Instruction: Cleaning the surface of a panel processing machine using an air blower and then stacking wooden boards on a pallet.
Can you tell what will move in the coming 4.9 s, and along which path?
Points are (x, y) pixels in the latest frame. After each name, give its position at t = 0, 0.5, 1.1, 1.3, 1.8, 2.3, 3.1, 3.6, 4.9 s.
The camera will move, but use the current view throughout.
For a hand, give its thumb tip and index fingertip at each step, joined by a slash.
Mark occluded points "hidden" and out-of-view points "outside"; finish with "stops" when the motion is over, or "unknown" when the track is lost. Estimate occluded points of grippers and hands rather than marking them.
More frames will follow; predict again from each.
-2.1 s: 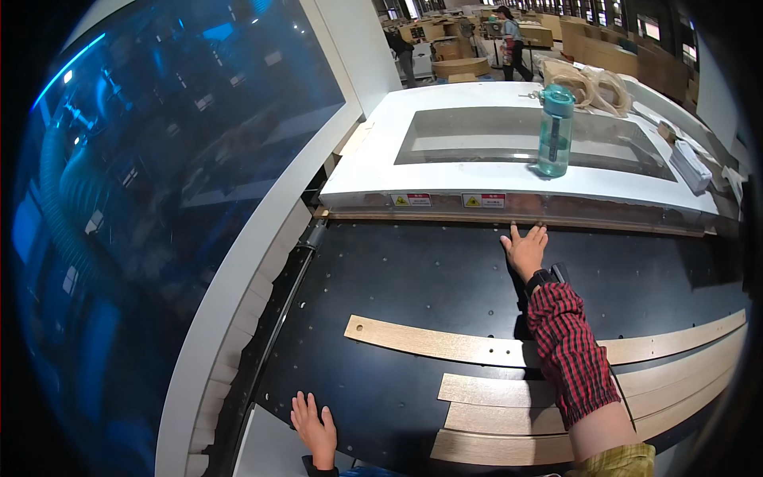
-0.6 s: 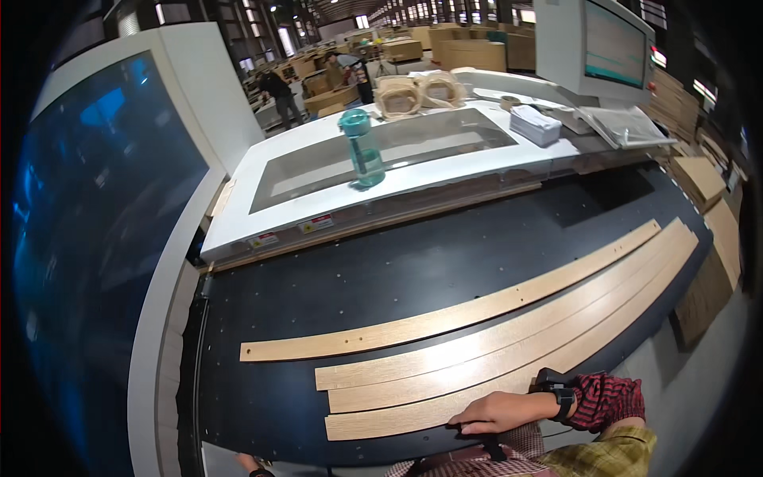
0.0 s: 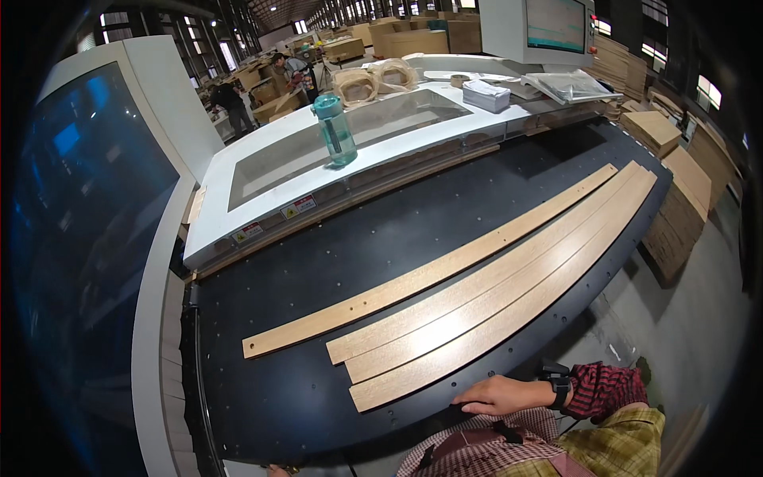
long wooden strip with drilled holes: (438, 270) (438, 270) (438, 270) (438, 270) (438, 270) (440, 262) (463, 250) (436, 264) (473, 247)
brass air blow gun: hidden (408, 445) (525, 326) (496, 348) (409, 349) (559, 278) (600, 248) (538, 312) (625, 246)
left hand: (270, 465)/(281, 468) (354, 432)/(376, 446) (426, 296)/(412, 281) (429, 296)/(408, 278) (432, 293)/(411, 276) (425, 281)/(410, 260) (424, 286)/(412, 265) (434, 278)/(419, 266) (440, 274)/(434, 270)
right hand: (469, 410)/(459, 402) (433, 454)/(411, 429) (554, 352)/(544, 339) (533, 362)/(529, 348) (439, 359)/(448, 344) (581, 287)/(589, 290) (612, 264)/(615, 274) (567, 323)/(560, 311) (638, 263)/(640, 270)

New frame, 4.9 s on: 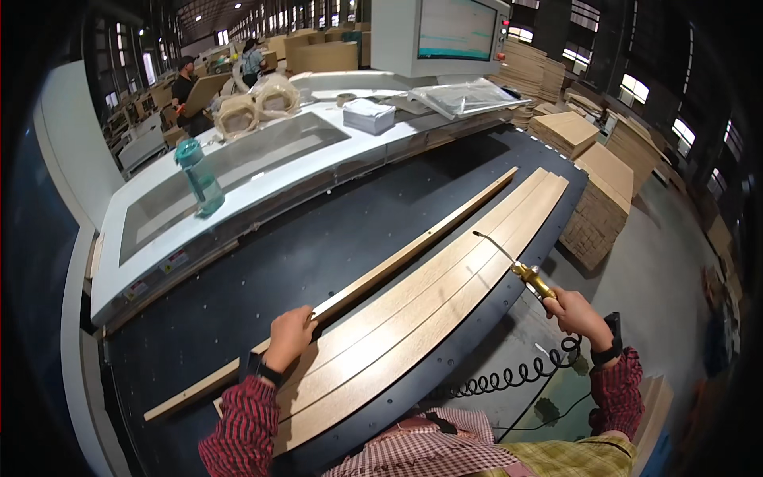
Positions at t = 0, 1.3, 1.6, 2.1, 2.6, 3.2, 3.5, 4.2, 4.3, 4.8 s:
long wooden strip with drilled holes: (351, 292) (313, 314) (313, 307) (313, 311) (324, 304) (365, 283) (342, 298) (352, 308) (345, 310) (331, 317)
brass air blow gun: (532, 280) (437, 308) (422, 331) (425, 315) (435, 309) (545, 228) (481, 277) (504, 238) (484, 273) (476, 255)
left hand: (316, 324)/(309, 320) (288, 335)/(289, 325) (300, 319)/(295, 310) (324, 299)/(319, 295) (336, 299)/(328, 297) (331, 306)/(318, 305) (334, 301)/(320, 301) (333, 317)/(337, 305) (330, 316)/(335, 302) (328, 314)/(330, 293)
right hand: (548, 300)/(552, 305) (467, 312)/(465, 299) (454, 333)/(455, 336) (451, 325)/(447, 324) (467, 318)/(464, 305) (556, 242)/(563, 243) (505, 287)/(503, 279) (526, 252)/(531, 242) (514, 280)/(509, 266) (506, 262)/(506, 249)

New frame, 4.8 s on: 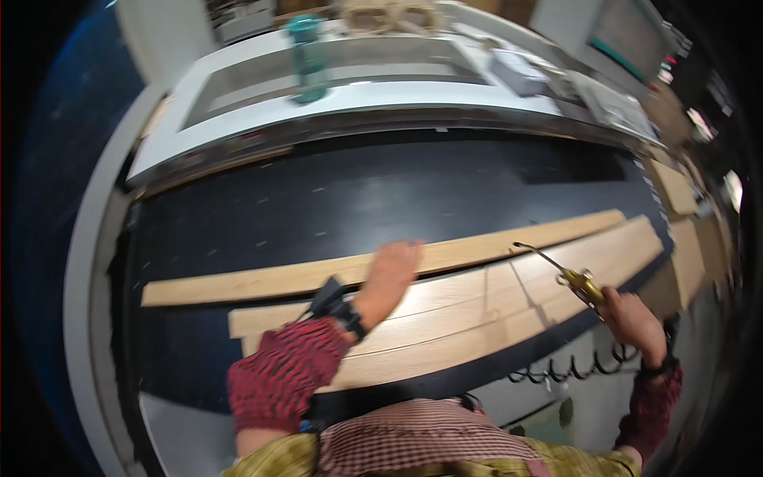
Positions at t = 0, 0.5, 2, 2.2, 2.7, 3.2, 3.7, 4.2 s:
long wooden strip with drilled holes: (396, 261) (433, 259) (375, 232) (375, 232) (375, 232) (375, 232) (375, 232) (449, 231)
brass air blow gun: (582, 286) (602, 283) (269, 432) (200, 408) (202, 393) hidden hidden hidden
left hand: (406, 268)/(419, 246) (403, 273)/(410, 258) (256, 434)/(261, 432) (190, 403)/(197, 405) (190, 388)/(194, 387) (159, 416)/(165, 417) (96, 315)/(94, 300) (348, 279)/(349, 241)
right hand: (604, 311)/(610, 298) (617, 310)/(619, 311) (375, 444)/(371, 433) (363, 447)/(361, 436) (362, 453)/(361, 444) (441, 419)/(442, 406) (553, 268)/(554, 257) (526, 233)/(523, 223)

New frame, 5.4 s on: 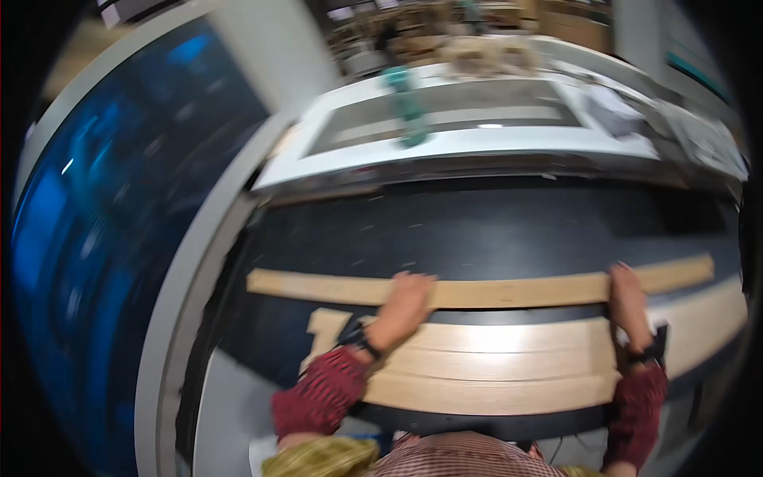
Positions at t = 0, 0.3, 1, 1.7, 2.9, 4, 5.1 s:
long wooden strip with drilled holes: (501, 293) (471, 295) (480, 294) (489, 291) (591, 283) (647, 284) (647, 284)
left hand: (432, 306)/(434, 279) (430, 309)/(429, 280) (434, 309)/(435, 286) (431, 307)/(435, 287) (433, 316)/(439, 298) (437, 317)/(443, 297) outside
right hand: (618, 286)/(616, 270) (620, 288)/(618, 267) (614, 299)/(613, 267) (609, 296)/(608, 265) (612, 291)/(613, 270) (569, 356)/(574, 347) outside

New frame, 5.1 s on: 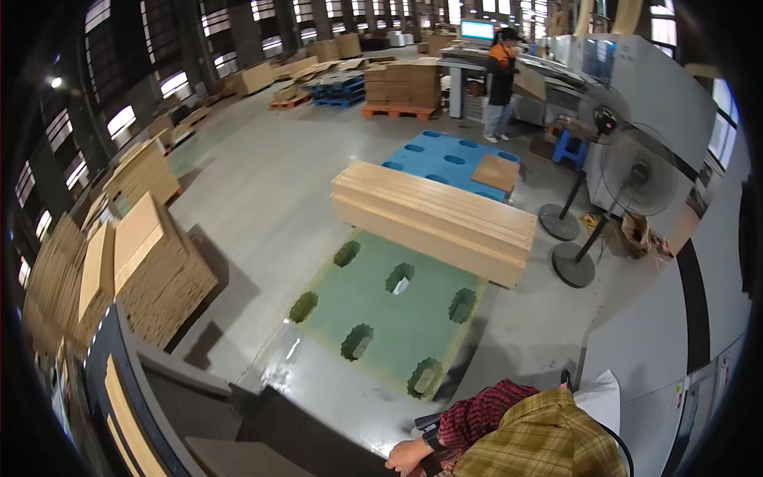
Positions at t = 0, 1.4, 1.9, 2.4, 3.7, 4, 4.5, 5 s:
left hand: outside (383, 463)/(374, 454) (383, 463)/(377, 455) (382, 462)/(377, 454) (386, 461)/(380, 457) (383, 471)/(378, 467) (384, 475)/(380, 471) (388, 474)/(385, 470)
right hand: (399, 469)/(397, 464) (437, 440)/(437, 436) (438, 440)/(439, 433) unknown

